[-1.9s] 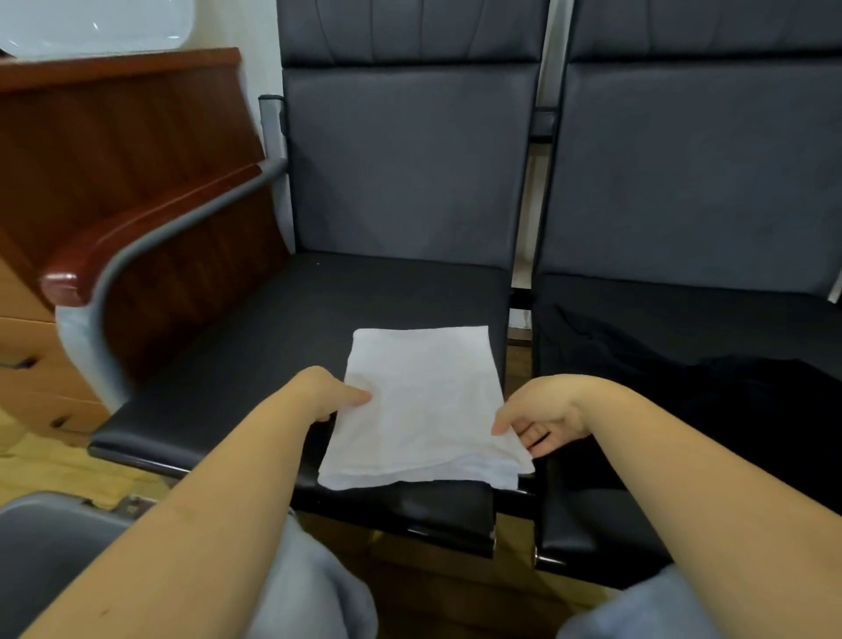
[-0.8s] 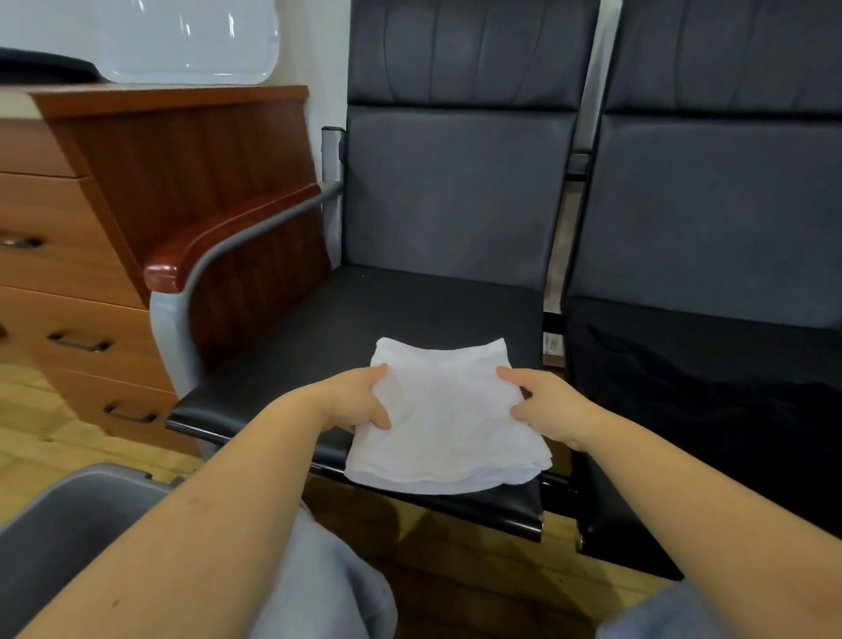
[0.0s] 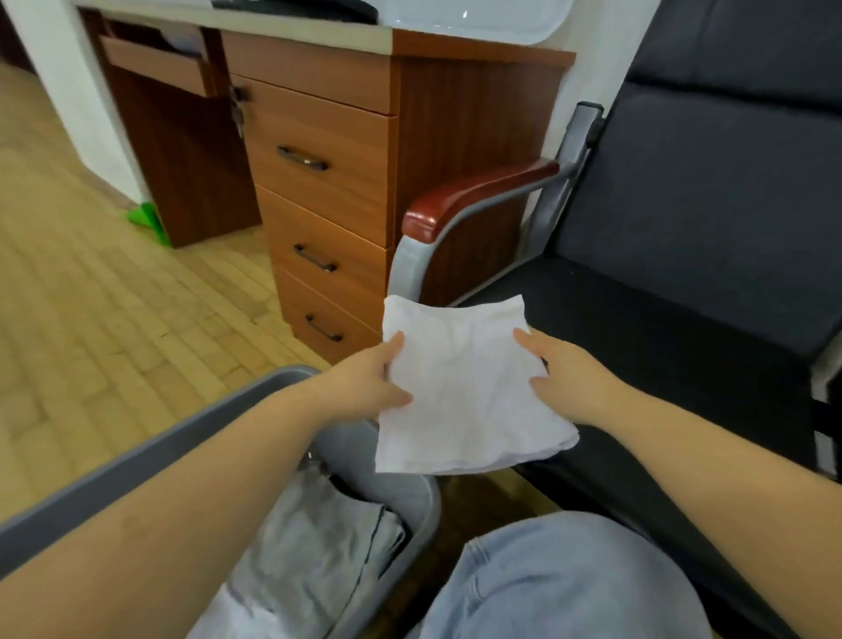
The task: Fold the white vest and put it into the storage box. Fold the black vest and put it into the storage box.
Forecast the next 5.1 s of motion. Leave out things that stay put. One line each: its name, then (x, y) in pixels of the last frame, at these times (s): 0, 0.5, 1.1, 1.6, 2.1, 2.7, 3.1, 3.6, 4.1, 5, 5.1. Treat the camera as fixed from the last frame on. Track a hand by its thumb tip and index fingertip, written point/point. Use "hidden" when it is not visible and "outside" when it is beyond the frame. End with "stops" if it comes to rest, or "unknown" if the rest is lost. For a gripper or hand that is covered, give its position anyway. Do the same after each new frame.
white vest: (463, 386) (173, 480) outside outside outside outside hidden hidden hidden hidden hidden
left hand: (411, 395)/(396, 327) (156, 508)/(147, 430) outside/(123, 619) outside outside (307, 491)/(319, 461) (618, 425)/(623, 401) outside outside outside outside
right hand: (533, 369)/(516, 317) (307, 410)/(283, 364) (261, 572)/(237, 523) (240, 621)/(207, 567) outside/(220, 598) (346, 487)/(340, 461) (665, 476)/(650, 438) outside outside outside outside

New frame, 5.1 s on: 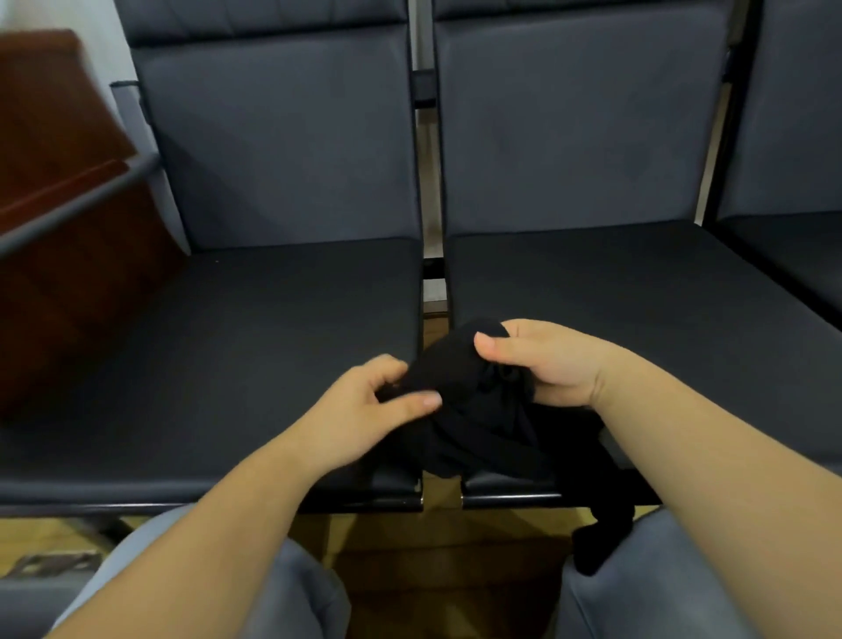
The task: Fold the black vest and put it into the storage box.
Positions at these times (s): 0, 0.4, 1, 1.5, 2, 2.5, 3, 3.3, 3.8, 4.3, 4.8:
black vest: (493, 415) (305, 480) (276, 512) (311, 567) (328, 538) (332, 524) (269, 557) (289, 570) (319, 542) (298, 576) (343, 528)
left hand: (447, 397)/(441, 387) (250, 328)/(316, 362) (186, 371)/(253, 440) (268, 348)/(318, 433) (319, 363)/(366, 412) (275, 360)/(316, 370) (277, 378)/(266, 368) (303, 410)/(309, 365) (215, 351)/(223, 356) (242, 371)/(239, 358) (236, 351)/(259, 376)
right hand: (476, 354)/(443, 376) (332, 372)/(311, 410) (338, 449)/(333, 435) (323, 470)/(323, 460) (344, 413)/(358, 445) (340, 391)/(363, 411) (284, 404)/(322, 420) (295, 450)/(301, 452) (322, 443)/(333, 422) (382, 433)/(367, 410) (409, 414)/(400, 397)

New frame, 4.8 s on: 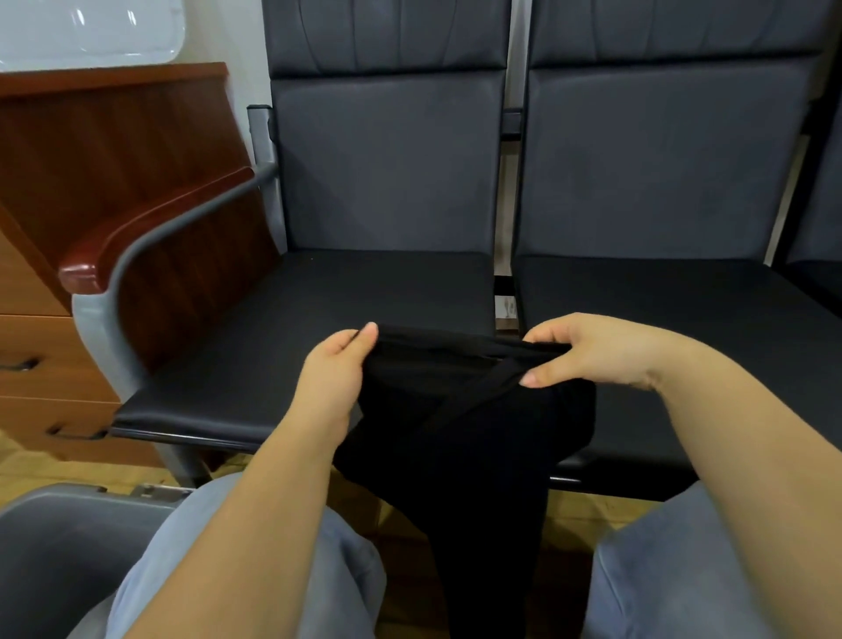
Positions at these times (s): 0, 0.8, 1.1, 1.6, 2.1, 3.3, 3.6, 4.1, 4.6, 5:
black vest: (476, 455) (472, 476) (470, 484) (431, 496) (435, 505) (436, 477) (435, 469) (492, 493) (481, 522) (498, 515)
left hand: (373, 320)/(389, 342) (433, 348)/(426, 340) (466, 373)/(471, 377) (444, 362)/(453, 371) (419, 340)/(426, 358) (281, 334)/(279, 341) (253, 260)/(293, 270) (232, 379)/(264, 373) (266, 344)/(286, 341) (306, 388)/(305, 393)
right hand: (517, 384)/(507, 371) (483, 317)/(488, 325) (473, 330)/(472, 314) (436, 337)/(423, 382) (445, 334)/(417, 346) (557, 170)/(536, 189) (657, 17)/(596, 47) (693, 25)/outside (646, 145)/(638, 84) (630, 158)/(621, 99)

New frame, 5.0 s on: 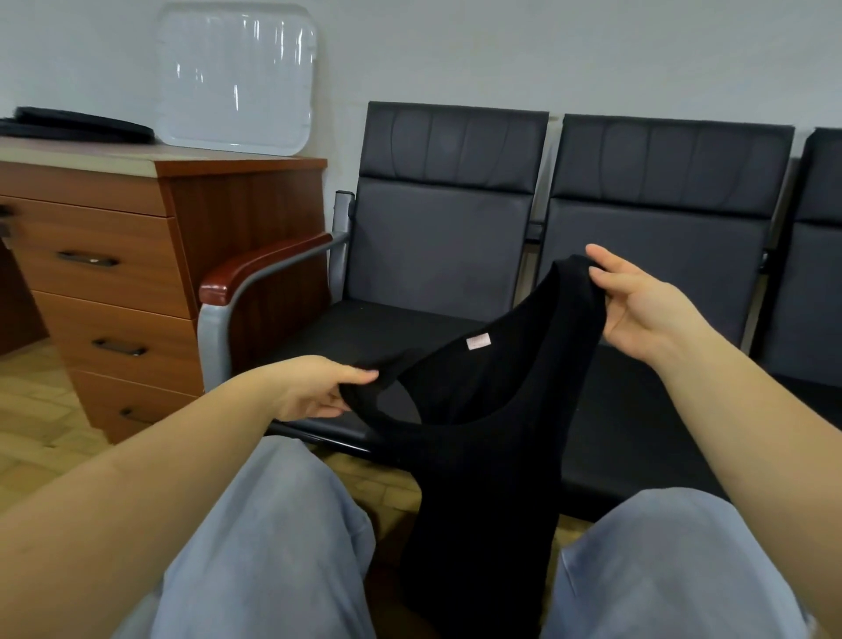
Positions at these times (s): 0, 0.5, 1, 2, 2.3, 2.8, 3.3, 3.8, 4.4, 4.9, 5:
black vest: (489, 474) (454, 483) (433, 442) (423, 409) (419, 406) (419, 422) (411, 427) (411, 427) (411, 422) (421, 430) (420, 429)
left hand: (380, 378)/(371, 387) (333, 307)/(356, 294) (350, 320)/(352, 309) (393, 332)/(372, 314) (396, 334)/(382, 344) (363, 370)/(354, 357) (339, 376)/(315, 382) (298, 373)/(300, 379) (384, 364)/(378, 368) (394, 344)/(389, 364) (382, 346)/(366, 370)
right hand: (584, 274)/(579, 245) (588, 297)/(573, 274) (526, 314)/(516, 293) (456, 329)/(464, 319) (448, 333)/(458, 342) (481, 375)/(490, 361) (479, 377)/(504, 393) (492, 354)/(503, 377) (383, 342)/(401, 353) (432, 344)/(446, 351) (451, 348)/(460, 355)

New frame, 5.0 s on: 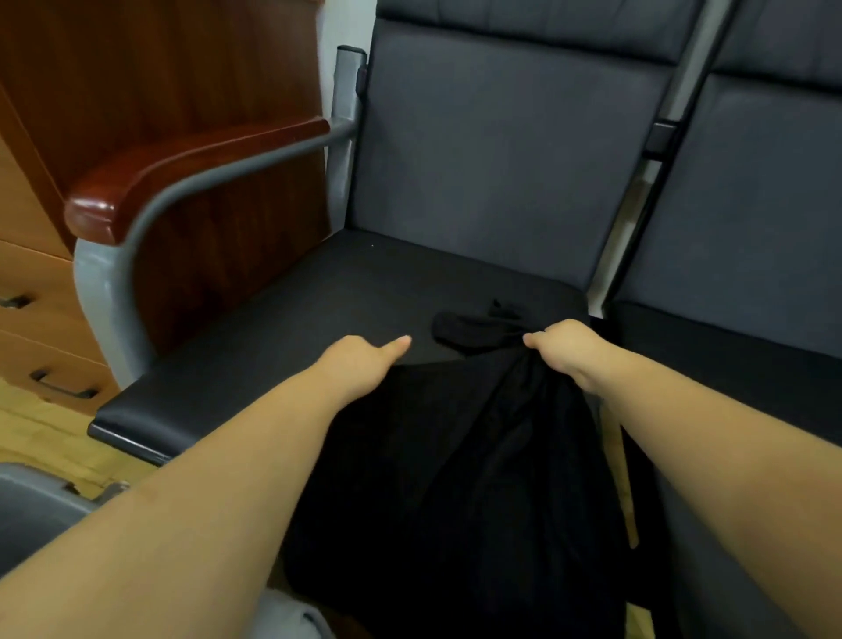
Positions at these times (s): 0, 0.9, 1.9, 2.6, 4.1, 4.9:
black vest: (467, 474) (469, 567) (484, 598) (471, 621) (430, 370) (432, 352)
left hand: (410, 333)/(380, 363) (368, 409)/(361, 424) (304, 403)/(270, 421) (166, 329)/(207, 313) (234, 203)/(224, 173) (170, 225)/(194, 188)
right hand: (525, 337)/(535, 346) (559, 479)/(504, 456) (724, 496)/(739, 525) outside (669, 220)/(656, 206) (707, 266)/(695, 259)

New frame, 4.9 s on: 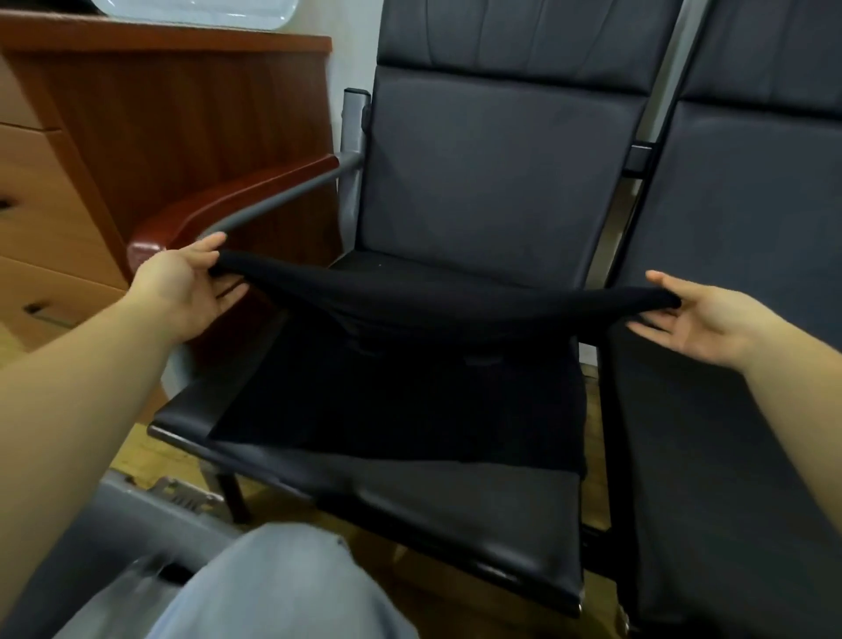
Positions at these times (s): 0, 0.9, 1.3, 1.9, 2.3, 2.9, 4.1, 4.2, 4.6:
black vest: (421, 362) (406, 396) (407, 410) (389, 434) (420, 438) (488, 417) (486, 424) (491, 435) (493, 435)
left hand: (208, 265)/(226, 235) (238, 417)/(217, 447) (233, 399)/(236, 397) (208, 396)/(214, 421) (231, 352)/(229, 361) (463, 275)/(444, 270) (425, 390)/(392, 373) (424, 406)/(384, 393) (426, 409)/(408, 397)
right hand: (656, 282)/(645, 276) (399, 428)/(400, 432) (222, 448)/(244, 397) (159, 446)/(185, 444) (242, 395)/(254, 420) (539, 348)/(543, 367) (570, 460)/(562, 447) (580, 485)/(575, 477) (552, 442)/(556, 429)

